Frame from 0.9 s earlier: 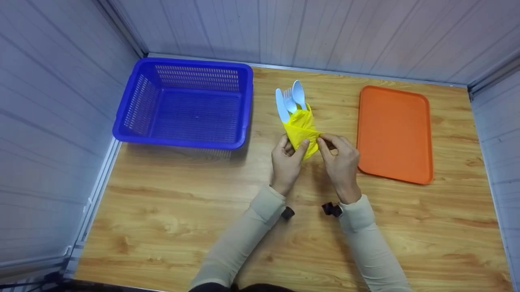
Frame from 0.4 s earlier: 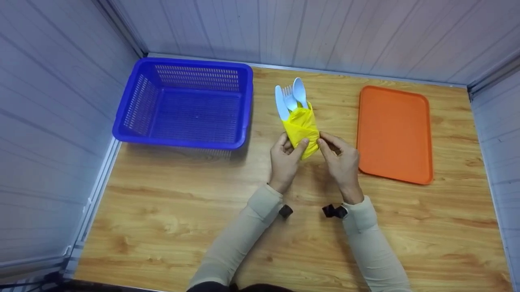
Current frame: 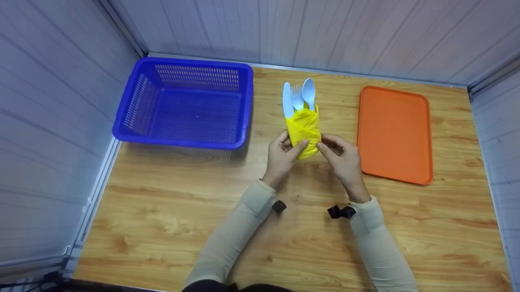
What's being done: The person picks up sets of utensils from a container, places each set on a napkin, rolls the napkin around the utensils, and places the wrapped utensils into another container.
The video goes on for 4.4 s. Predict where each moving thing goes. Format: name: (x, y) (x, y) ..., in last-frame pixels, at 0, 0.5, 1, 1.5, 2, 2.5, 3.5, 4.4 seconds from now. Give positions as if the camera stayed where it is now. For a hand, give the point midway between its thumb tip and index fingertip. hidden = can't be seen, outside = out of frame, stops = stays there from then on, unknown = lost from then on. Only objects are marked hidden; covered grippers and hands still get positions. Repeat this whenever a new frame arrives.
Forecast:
cutlery set wrapped in yellow napkin: (303, 122) (311, 124) (314, 122) (312, 124) (312, 123) (311, 123) (273, 107) (225, 96)
left hand: (302, 133) (305, 134) (308, 135) (307, 136) (307, 137) (306, 136) (268, 121) (223, 107)
right hand: (316, 139) (317, 148) (319, 148) (319, 150) (318, 151) (317, 152) (324, 152) (325, 159)

